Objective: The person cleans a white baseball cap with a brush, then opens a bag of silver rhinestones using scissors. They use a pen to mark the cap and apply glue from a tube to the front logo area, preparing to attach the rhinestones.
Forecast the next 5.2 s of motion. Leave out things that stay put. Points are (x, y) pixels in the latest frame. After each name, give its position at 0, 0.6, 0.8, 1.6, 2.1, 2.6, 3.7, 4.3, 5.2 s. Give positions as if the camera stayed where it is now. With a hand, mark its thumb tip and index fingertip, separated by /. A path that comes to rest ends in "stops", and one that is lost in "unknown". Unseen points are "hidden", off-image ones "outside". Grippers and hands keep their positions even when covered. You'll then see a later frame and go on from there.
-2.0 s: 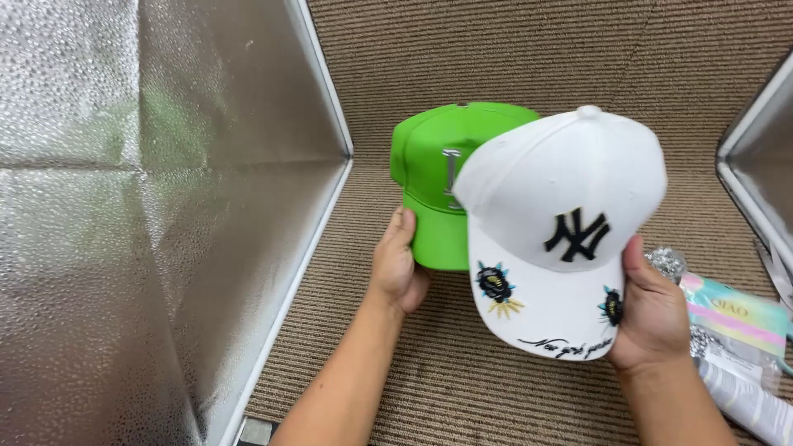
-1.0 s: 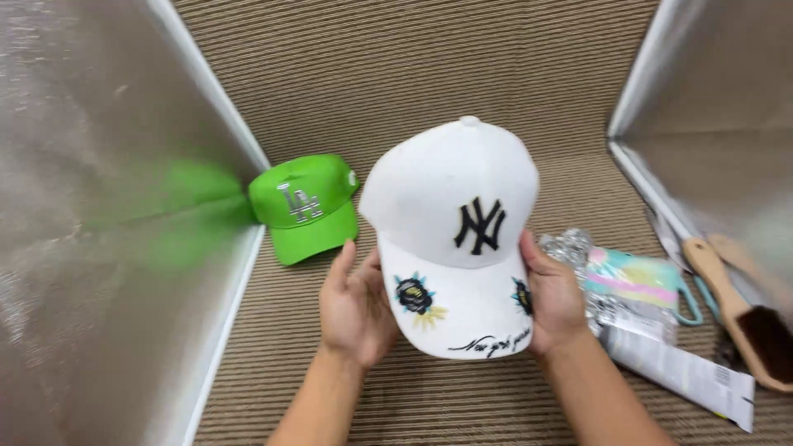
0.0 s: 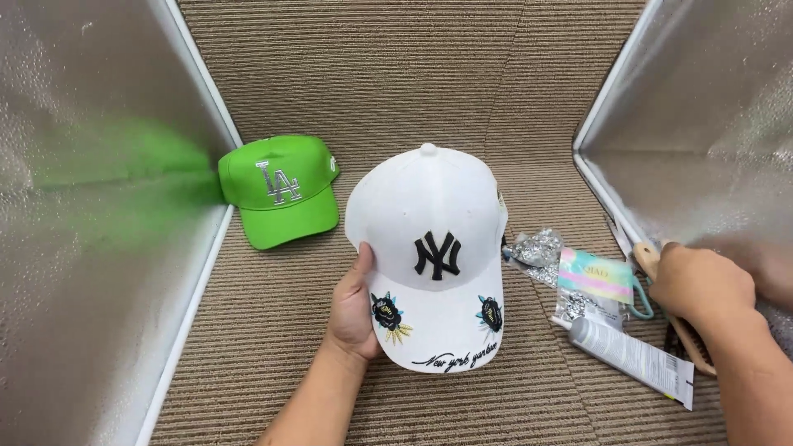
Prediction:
white NY baseball cap: (430, 254) (404, 239) (394, 235) (452, 215) (439, 240) (439, 249) (437, 243) (441, 246) (433, 240)
wooden brush: (675, 310) (548, 202) (489, 251) (532, 204) (568, 165) (513, 199) (506, 223) (529, 202) (511, 225)
left hand: (365, 246)/(406, 231) (344, 237)/(375, 219) (338, 244)/(361, 216) (367, 231)/(405, 199) (391, 250)/(424, 229) (394, 252)/(425, 228) (383, 244)/(415, 226) (401, 249)/(435, 229) (390, 245)/(420, 223)
right hand: (672, 285)/(675, 273) (559, 194)/(626, 188) (492, 255)/(520, 259) (484, 248)/(504, 246) (568, 207)/(561, 199) (527, 246)/(531, 203) (521, 266)/(519, 221) (553, 247)/(565, 207) (527, 265)/(521, 230)

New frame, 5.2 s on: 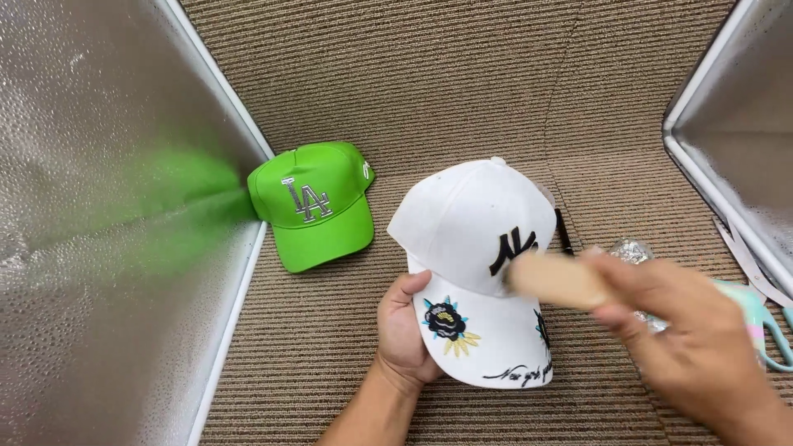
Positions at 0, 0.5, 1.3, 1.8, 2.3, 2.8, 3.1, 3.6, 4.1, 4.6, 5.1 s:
white NY baseball cap: (477, 268) (476, 260) (445, 259) (442, 260) (448, 264) (468, 271) (485, 281) (484, 292) (473, 283) (471, 277) (456, 289)
wooden brush: (582, 287) (524, 381) (588, 322) (565, 310) (580, 288) (592, 262) (577, 301) (571, 290) (591, 267) (745, 227) (743, 240)
left hand: (425, 276)/(461, 245) (409, 255)/(464, 237) (370, 247)/(407, 223) (367, 248)/(403, 222) (373, 246)/(411, 224) (393, 250)/(431, 230) (405, 252)/(448, 238) (414, 256)/(462, 246) (410, 252)/(454, 240) (421, 254)/(408, 235) (384, 239)/(394, 259)
right hand: (602, 314)/(593, 263) (531, 405)/(529, 366) (608, 332)/(604, 315) (576, 325)/(573, 311) (589, 315)/(597, 283) (595, 286)/(621, 265) (577, 344)/(610, 298) (570, 330)/(600, 292) (594, 299)/(615, 276) outside/(750, 248) (775, 302)/(738, 264)

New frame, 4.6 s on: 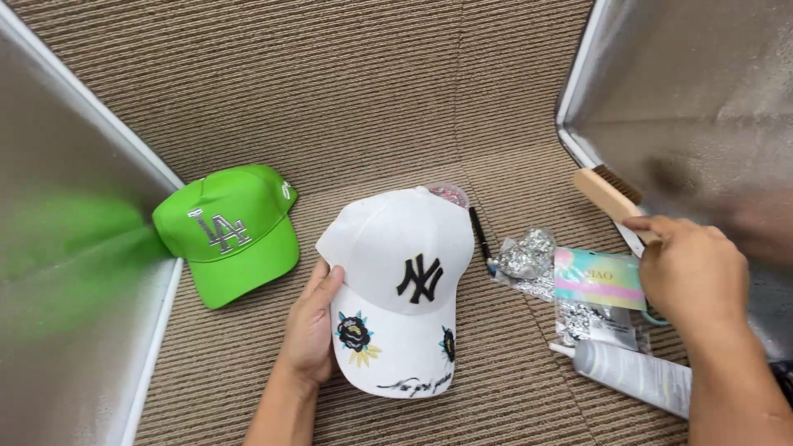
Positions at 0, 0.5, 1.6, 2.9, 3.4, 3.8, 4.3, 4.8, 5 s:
white NY baseball cap: (396, 287) (386, 301) (378, 293) stops
wooden brush: (622, 208) (622, 220) (628, 238) stops
E7000 glue tube: (634, 375) (634, 375) (557, 384) (246, 380) stops
clear bag of silver rhinestones: (527, 254) (527, 254) (527, 254) (511, 281) (495, 291) (487, 301) (496, 317) stops
clear bag of silver rhinestones: (533, 285) (533, 285) hidden hidden (535, 289) (531, 281) (532, 263) (524, 264) (524, 266)
left hand: (339, 273)/(331, 254) (301, 263)/(318, 280) (434, 321)/(407, 267) (429, 401)/(431, 369) (499, 349)/(485, 320) (509, 364)/(493, 315) (503, 357)/(492, 341) (513, 363)/(498, 339) (510, 359)/(498, 342)
right hand: (665, 250)/(631, 225) (654, 270)/(625, 240) (540, 357)/(515, 327) (525, 304)/(510, 271) (539, 292)/(504, 266) (541, 290)/(539, 251) (550, 263)/(552, 260) stops

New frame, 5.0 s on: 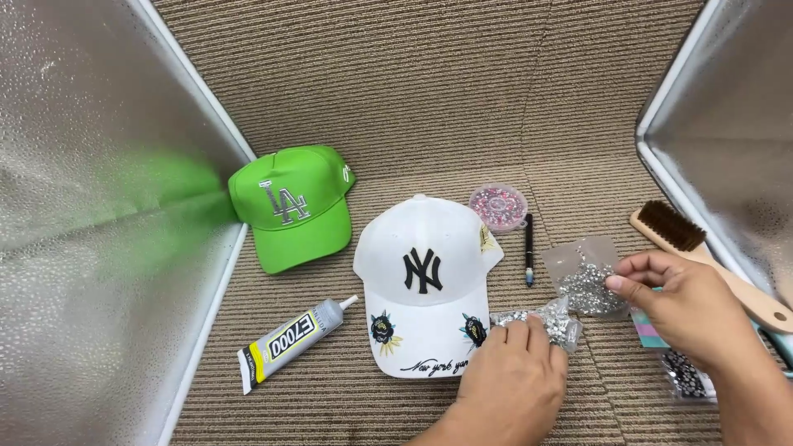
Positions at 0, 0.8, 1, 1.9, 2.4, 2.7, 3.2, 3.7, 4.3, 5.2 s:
clear bag of silver rhinestones: (545, 325) (546, 326) (555, 316) (561, 325) (564, 323) (572, 319) (579, 290) (577, 320) (555, 335) (551, 341)
left hand: (554, 371)/(543, 351) (526, 349)/(522, 344) (540, 322)/(533, 319) (540, 326)/(547, 323) (546, 329)/(547, 301) (539, 342)/(540, 294) (545, 314)/(559, 315) (581, 331)/(546, 251) (538, 304)/(548, 297) (546, 320)/(540, 306)
right hand: (609, 281)/(615, 279) (572, 349)/(561, 312) (570, 320)/(558, 298) (587, 311)/(567, 279) (590, 299)/(572, 285) (602, 273)/(588, 286) (623, 264)/(599, 274) (588, 314)/(577, 263) (588, 301)/(585, 270) (569, 314)/(566, 284)

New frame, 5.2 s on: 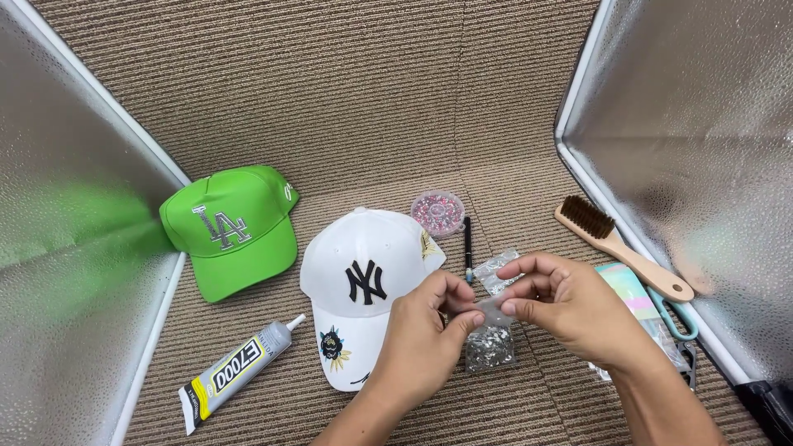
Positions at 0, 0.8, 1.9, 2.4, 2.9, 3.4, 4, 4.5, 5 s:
clear bag of silver rhinestones: (489, 336) (490, 313) (491, 315) (496, 327) (491, 327) (485, 333) (488, 332) (495, 340) (494, 338)
small black snip scissors: (689, 364) (689, 364) (689, 364) (689, 364) (684, 404) (591, 275) (537, 285) (561, 280) (564, 276)
left hand: (480, 317)/(474, 304) (470, 287)/(473, 261) (490, 306)/(476, 312) (506, 316)/(499, 316) (496, 312)/(497, 311) (476, 298)/(490, 305) (511, 316)/(499, 308) (489, 312)/(493, 304) (498, 314)/(483, 315)
right hand: (503, 308)/(499, 280) (507, 293)/(507, 266) (499, 297)/(507, 274) (706, 367)/(692, 345) (684, 343)/(677, 318) (617, 261)/(658, 264) (502, 315)/(498, 299) (510, 308)/(510, 304) (509, 301)/(510, 294)

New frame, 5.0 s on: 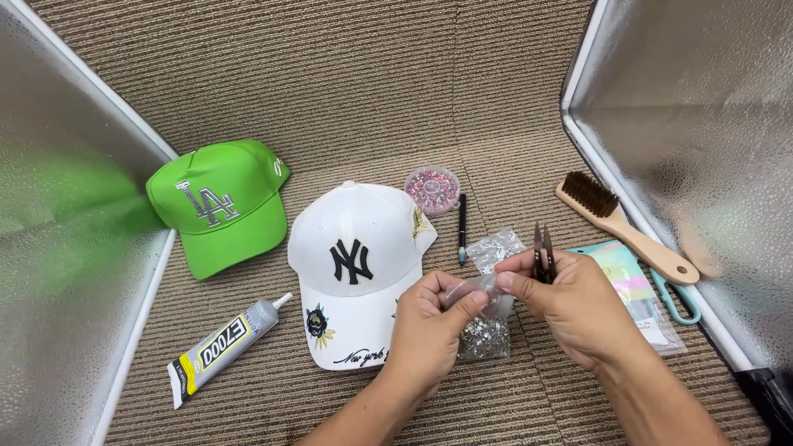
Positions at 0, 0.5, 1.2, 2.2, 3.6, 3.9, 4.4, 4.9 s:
clear bag of silver rhinestones: (482, 318) (480, 320) (467, 312) (474, 314) (476, 322) stops
small black snip scissors: (544, 255) (540, 256) (505, 296) (504, 298) (500, 297) stops
left hand: (486, 294)/(471, 295) (497, 306)/(465, 298) (489, 297)/(453, 277) (495, 305)/(462, 285) (498, 321)/(501, 286) stops
right hand: (499, 281)/(501, 273) (506, 273)/(497, 262) (513, 287)/(535, 321) (511, 295)/(523, 326) (506, 295)/(539, 327) (503, 296)/(542, 326) (504, 297)/(497, 326) (502, 298)/(504, 328)

